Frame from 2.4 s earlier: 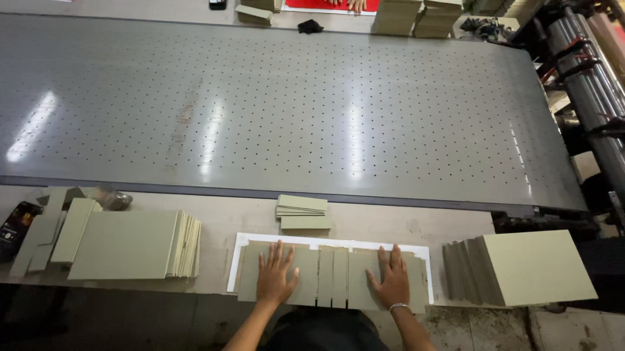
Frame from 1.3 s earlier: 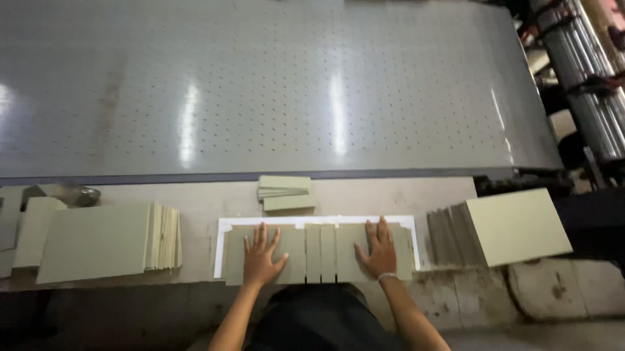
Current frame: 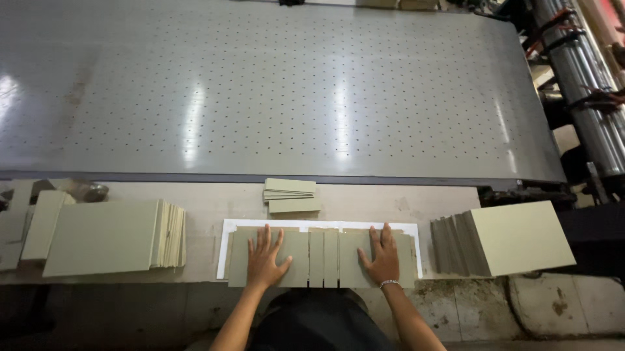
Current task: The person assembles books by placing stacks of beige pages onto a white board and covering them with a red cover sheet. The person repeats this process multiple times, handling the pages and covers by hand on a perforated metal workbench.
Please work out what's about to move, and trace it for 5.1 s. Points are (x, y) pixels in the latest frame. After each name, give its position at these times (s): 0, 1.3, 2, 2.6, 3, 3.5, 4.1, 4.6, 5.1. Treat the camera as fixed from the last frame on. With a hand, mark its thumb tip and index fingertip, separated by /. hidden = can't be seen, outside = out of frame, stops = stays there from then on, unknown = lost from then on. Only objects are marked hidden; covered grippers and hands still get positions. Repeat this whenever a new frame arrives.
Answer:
left hand: (293, 262)/(283, 233) (296, 261)/(286, 230) (293, 263)/(285, 234) (293, 263)/(285, 234) (293, 264)/(284, 236) (293, 263)/(286, 235) (297, 264)/(286, 237) (303, 267)/(298, 249) (307, 270)/(305, 255)
right hand: (359, 254)/(373, 229) (360, 253)/(374, 229) (360, 254)/(372, 229) (360, 254)/(372, 229) (369, 247)/(383, 225) (371, 247)/(383, 224) (379, 248)/(387, 226) (378, 253)/(385, 232) (358, 262)/(364, 240)

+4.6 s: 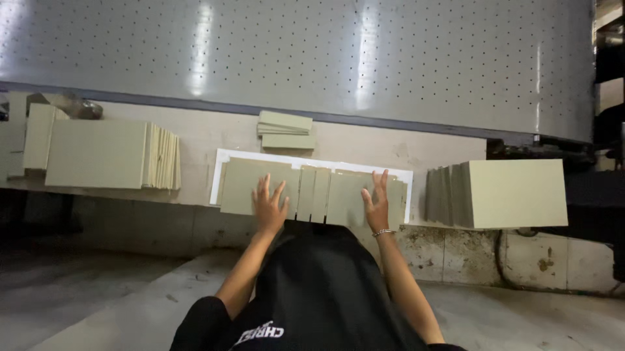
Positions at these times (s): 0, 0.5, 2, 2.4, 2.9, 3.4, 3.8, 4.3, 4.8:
red cover sheet with white back: hidden hidden (495, 58) (495, 58) (495, 58) (495, 58) (495, 58) (495, 58) outside
left hand: (289, 201)/(286, 183) (293, 203)/(292, 189) (306, 206)/(308, 183) (285, 195)/(286, 185) (271, 202)/(267, 201) (260, 195)/(262, 193) (256, 194)/(258, 191) (261, 203)/(261, 199) (265, 187)/(266, 181)
right hand: (364, 194)/(374, 175) (342, 201)/(352, 181) (315, 207)/(319, 180) (331, 195)/(341, 172) (342, 196)/(344, 198) (349, 179)/(353, 167) (405, 107)/(436, 92) (425, 75)/(460, 57) (437, 45)/(441, 30)

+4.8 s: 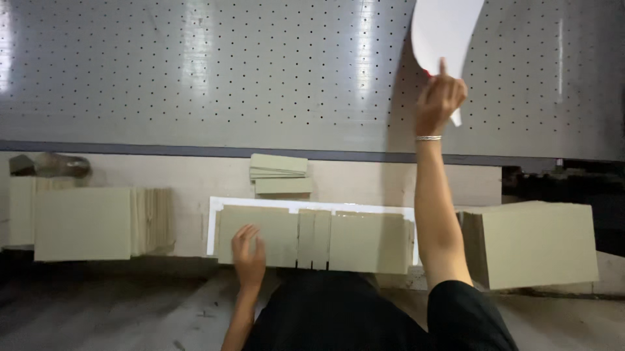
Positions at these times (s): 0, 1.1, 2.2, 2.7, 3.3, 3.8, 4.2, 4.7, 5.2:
red cover sheet with white back: (445, 34) (307, 289) (322, 258) (321, 257) (319, 257) (283, 267) (279, 267) (275, 273) (279, 266)
left hand: (259, 242)/(259, 234) (227, 205)/(225, 192) (214, 238)/(220, 222) (217, 237)/(222, 220) (221, 234)/(225, 218) (216, 235)/(220, 219) (216, 238)/(221, 219) (216, 237)/(221, 218) (218, 232)/(223, 217)
right hand: (439, 82)/(443, 66) (510, 195)/(522, 189) (405, 237)/(411, 227) (405, 236)/(412, 227) (407, 236)/(412, 227) (400, 238)/(409, 227) stops

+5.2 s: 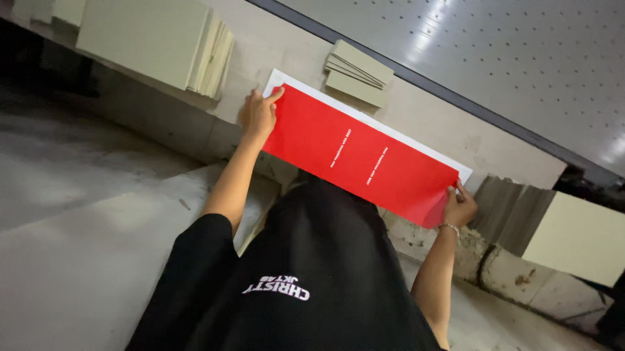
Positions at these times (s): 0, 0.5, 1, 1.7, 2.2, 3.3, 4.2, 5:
red cover sheet with white back: (358, 157) (358, 153) (358, 155) (358, 156) (361, 156) (372, 147) outside outside
set of beige boards and spine strips: hidden hidden hidden hidden hidden (352, 167) outside outside
left hand: (276, 107)/(286, 94) (305, 109)/(296, 82) (302, 108)/(294, 83) (317, 119)/(307, 89) (316, 118)/(308, 90) (323, 145)/(328, 139) unknown
right hand: (449, 188)/(461, 180) (377, 144)/(389, 139) (430, 165)/(455, 153) (420, 162)/(449, 152) (397, 160)/(419, 142) (425, 192)/(430, 190) outside (546, 257)/(597, 255)

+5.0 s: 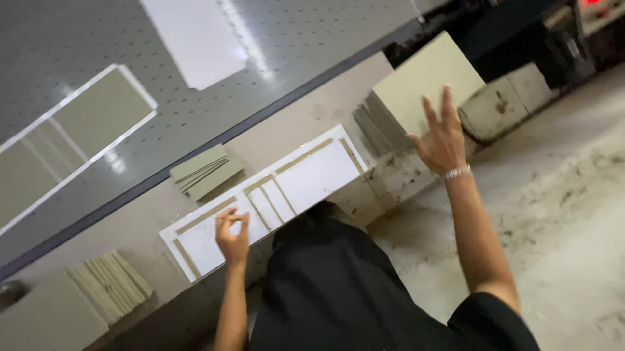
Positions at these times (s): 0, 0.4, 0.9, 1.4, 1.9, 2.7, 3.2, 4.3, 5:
large beige board: (428, 83) (430, 95) (333, 169) (320, 177) (323, 174) (319, 178) stops
large beige board: (47, 320) (47, 320) (47, 320) (47, 320) (58, 318) (222, 246) (219, 240) (212, 245) (212, 245)
narrow beige spine strip: hidden hidden hidden hidden hidden hidden hidden (228, 182) (206, 181)
narrow beige spine strip: hidden hidden hidden hidden hidden hidden hidden (237, 180) (269, 174)
left hand: (249, 218)/(244, 228) (244, 217)/(240, 221) outside outside outside/(61, 340) (258, 256)/(257, 243) (259, 251)/(258, 239) (217, 203)/(211, 191) (221, 208)/(203, 199)
right hand: (404, 139)/(418, 106) (436, 141)/(415, 128) (337, 197)/(310, 206) (315, 212)/(294, 216) (316, 215)/(297, 220) (315, 224)/(301, 194) (292, 214)/(283, 186) (253, 183)/(239, 172) (279, 199)/(282, 184)

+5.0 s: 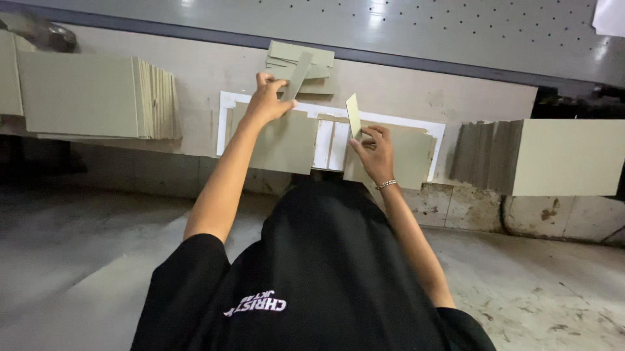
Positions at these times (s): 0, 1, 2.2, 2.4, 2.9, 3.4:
narrow beige spine strip: (298, 76) (323, 138) (321, 145) stops
narrow beige spine strip: (353, 115) (342, 142) (338, 146) stops
left hand: (298, 111)/(288, 91) (327, 171)/(328, 145) (323, 154)/(327, 135) (318, 137)/(321, 127) (281, 138)/(267, 114) (276, 140)/(263, 118)
right hand: (351, 144)/(363, 133) (333, 171)/(344, 152) (332, 158)/(338, 128) (339, 147)/(347, 123) (362, 156)/(379, 133) (382, 156)/(416, 125)

